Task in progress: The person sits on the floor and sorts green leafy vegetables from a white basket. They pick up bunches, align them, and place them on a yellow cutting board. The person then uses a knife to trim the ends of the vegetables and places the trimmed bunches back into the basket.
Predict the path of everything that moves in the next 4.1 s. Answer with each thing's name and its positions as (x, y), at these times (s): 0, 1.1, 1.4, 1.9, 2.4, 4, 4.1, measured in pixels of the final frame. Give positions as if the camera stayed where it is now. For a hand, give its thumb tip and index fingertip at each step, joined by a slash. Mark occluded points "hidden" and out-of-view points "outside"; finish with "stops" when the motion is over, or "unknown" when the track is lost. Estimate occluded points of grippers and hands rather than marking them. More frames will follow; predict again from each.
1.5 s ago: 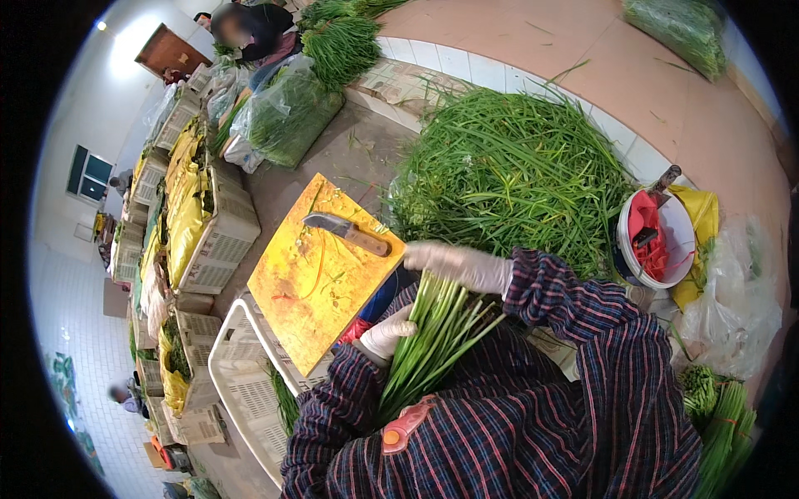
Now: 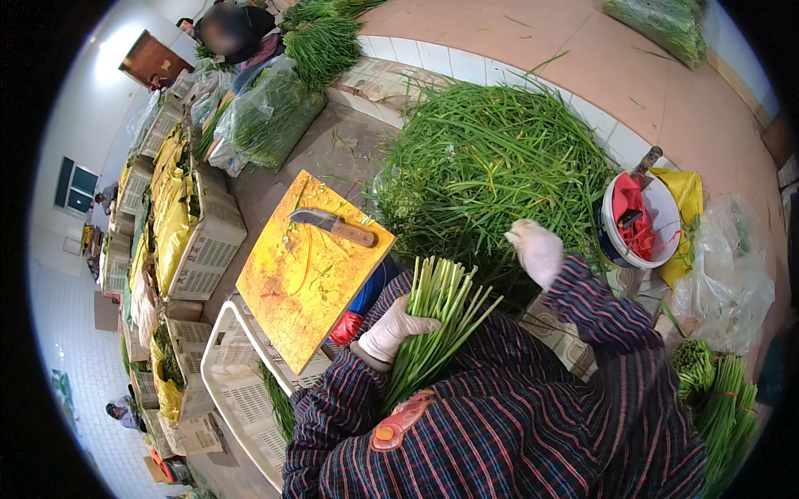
bunch of green chives: (431, 327) (434, 326) (435, 323) (432, 322) (425, 330) (224, 415) (226, 418)
left hand: (442, 327)/(447, 289) (441, 335)/(460, 301) (437, 331)/(460, 299) (439, 318)/(457, 292) (447, 325)/(438, 251) (219, 415)/(205, 369) (219, 415)/(206, 373)
right hand: (506, 236)/(516, 244) (463, 239)/(441, 250) (458, 255)/(447, 263) (486, 235)/(462, 224) (453, 311)/(438, 260) (338, 470)/(328, 475) (336, 472)/(326, 476)

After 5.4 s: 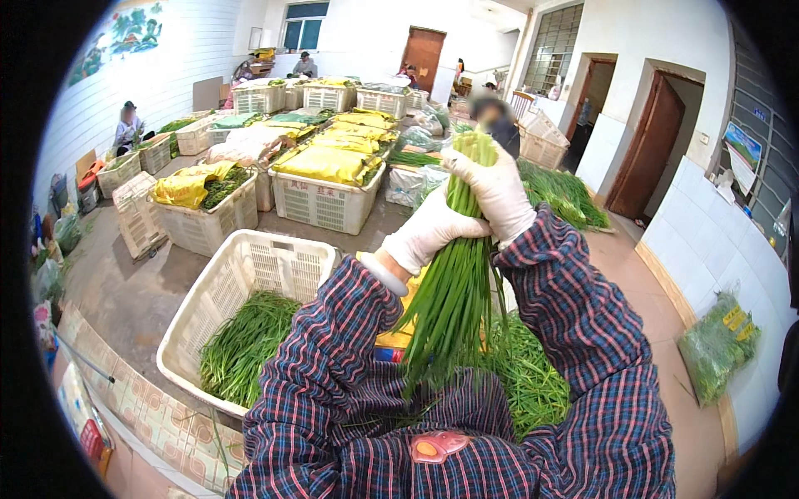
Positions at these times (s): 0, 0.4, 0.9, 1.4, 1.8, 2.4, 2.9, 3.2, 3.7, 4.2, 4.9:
bunch of green chives: (457, 262) (396, 239) (400, 258) (392, 280) (405, 285) (412, 284) (422, 287) (425, 294) (418, 297) (432, 285) (456, 290)
left hand: (490, 229)/(489, 185) (383, 180)/(386, 147) (390, 229)/(411, 177) (398, 275)/(424, 233) (412, 281)/(438, 241) (428, 280)/(453, 243) (429, 287)/(460, 250) (430, 293)/(462, 259) (422, 302)/(461, 270) (448, 280)/(470, 244) (476, 267)/(494, 246)
right hand: (445, 156)/(454, 146) (461, 361)/(458, 331) (463, 270)/(451, 246) (442, 177)/(431, 168) (435, 178)/(431, 176) (464, 178)/(458, 175) (509, 199)/(515, 194) (493, 218)/(489, 206) (482, 237)/(479, 223) (540, 226)/(537, 222) (468, 234)/(457, 215)

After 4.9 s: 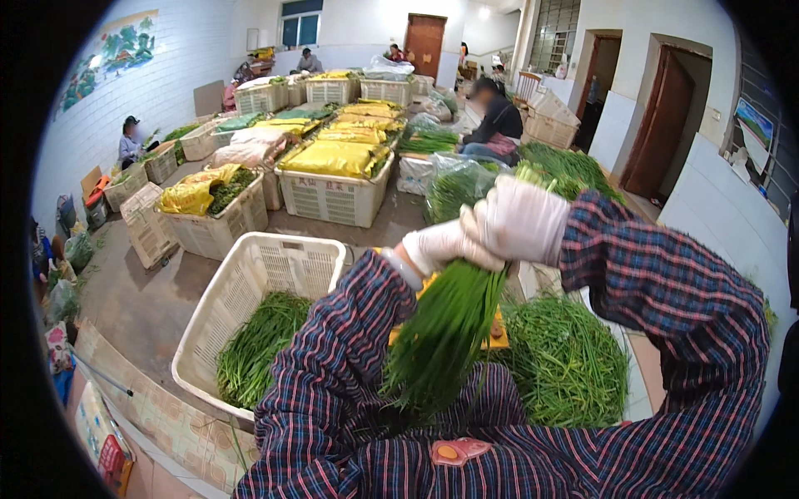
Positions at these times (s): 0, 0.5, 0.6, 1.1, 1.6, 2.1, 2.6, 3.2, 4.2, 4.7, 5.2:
bunch of green chives: (464, 293) (463, 190) (441, 198) (410, 268) (426, 268) (421, 285) (413, 283) (406, 281) (411, 289) stops
left hand: (485, 267)/(505, 242) (498, 208)/(542, 196) (458, 200)/(503, 182) (416, 252)/(416, 251) (432, 249)/(400, 237) (387, 294)/(389, 292) (420, 301)/(423, 291) (425, 319)/(429, 311) (385, 295)/(385, 288) (396, 313)/(386, 314) (405, 317)/(379, 315)
right hand: (475, 231)/(461, 210) (514, 133)/(518, 131) (524, 166)/(525, 163) (437, 328)/(448, 322) (416, 310)/(415, 317) (409, 317)/(408, 320) (405, 330)/(413, 332) (431, 284)/(439, 283) (412, 311)/(430, 325) (423, 329)/(428, 330) (424, 317)/(436, 321)

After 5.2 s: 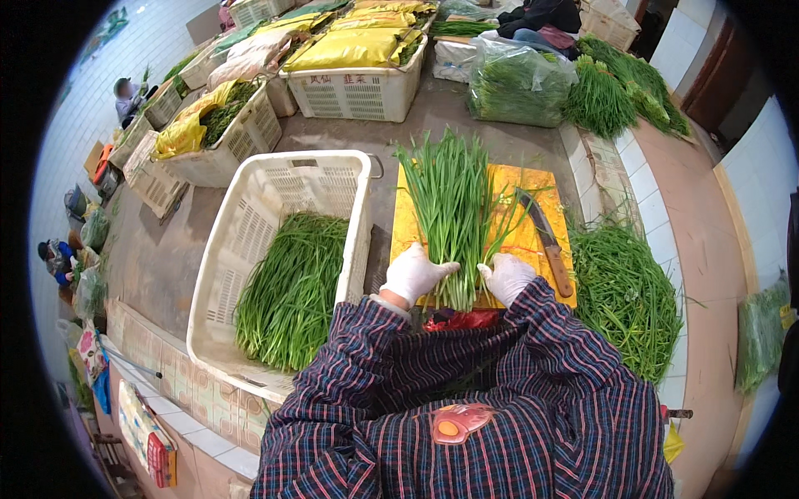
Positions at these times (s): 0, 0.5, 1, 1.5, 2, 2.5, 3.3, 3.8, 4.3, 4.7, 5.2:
bunch of green chives: (454, 222) (450, 220) (454, 208) (445, 196) (451, 203) stops
bunch of green chives: hidden hidden hidden hidden (265, 290) (267, 291) (272, 300) (238, 330) (209, 248) (785, 257) (732, 311)
left hand: (454, 265)/(419, 257) (435, 259)/(430, 265) (462, 253)/(453, 262) (476, 264)/(466, 261) (266, 335)/(234, 322) (267, 332)/(261, 333) (269, 332)/(290, 338) (203, 340)/(225, 294) (243, 260)/(267, 174) (752, 314)/(759, 266) (689, 290)/(674, 281)
right hand: (478, 264)/(493, 266) (448, 271)/(453, 258) (459, 263)/(462, 259) (450, 237)/(444, 231) (428, 271)/(419, 269) (301, 340)/(306, 333) (284, 319)/(291, 329) (311, 389)/(301, 370) (435, 395)/(412, 176) unknown

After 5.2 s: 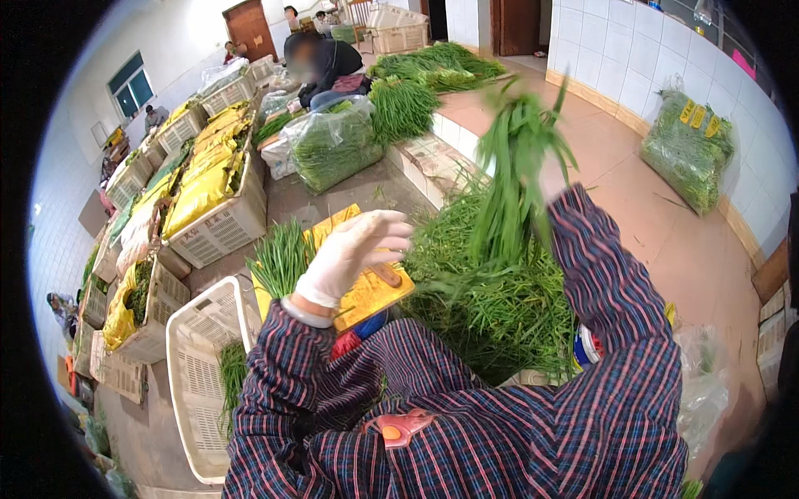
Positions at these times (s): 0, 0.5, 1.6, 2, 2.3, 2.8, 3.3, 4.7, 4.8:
bunch of green chives: (518, 175) (468, 303) (423, 296) (405, 323) (422, 320) (446, 335) (432, 333) (417, 342) (411, 342)
left hand: (384, 214)/(406, 213) (486, 254)/(513, 269) (386, 374)/(400, 358) (380, 387)/(391, 370) (398, 381)/(413, 342) (403, 388)/(417, 343) (394, 384)/(405, 343) (376, 370)/(406, 345) (374, 370)/(404, 347)
right hand: (501, 141)/(497, 141) (453, 291)/(447, 278) (496, 283)/(486, 283) (505, 261)/(521, 226) (457, 269)/(466, 254) (474, 282)/(478, 286) (486, 287)/(503, 268) (499, 287)/(516, 284) (462, 315)/(478, 309)

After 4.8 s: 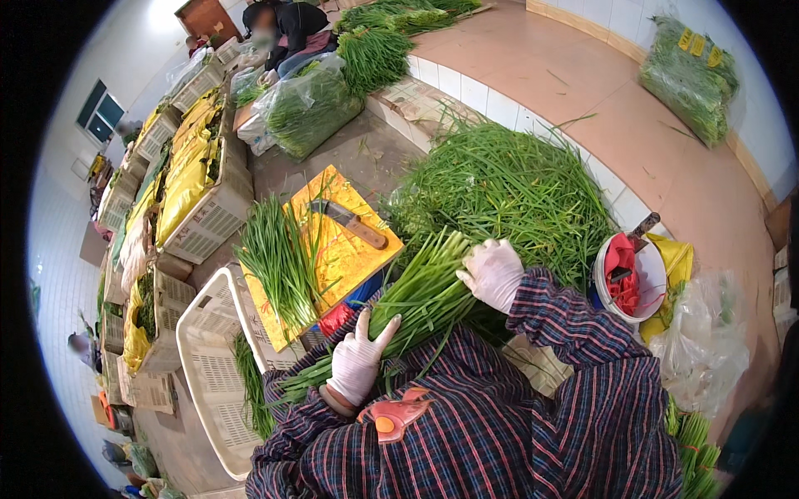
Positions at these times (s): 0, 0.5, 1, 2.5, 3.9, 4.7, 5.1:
bunch of green chives: (406, 309) (415, 310) (409, 315) (407, 316) (397, 314) (393, 299) (402, 301)
left hand: (371, 345)/(398, 317) (373, 342)/(402, 314) (371, 338)/(400, 312) (357, 344)/(387, 320) (350, 345)/(375, 324) (342, 349)/(358, 304) (352, 351)/(364, 308)
right hand: (459, 273)/(478, 264) (466, 292)/(478, 273) (458, 286)/(463, 279) (491, 224)/(504, 216) (461, 286)/(465, 285) (539, 220)/(557, 201) (492, 226)/(500, 230)

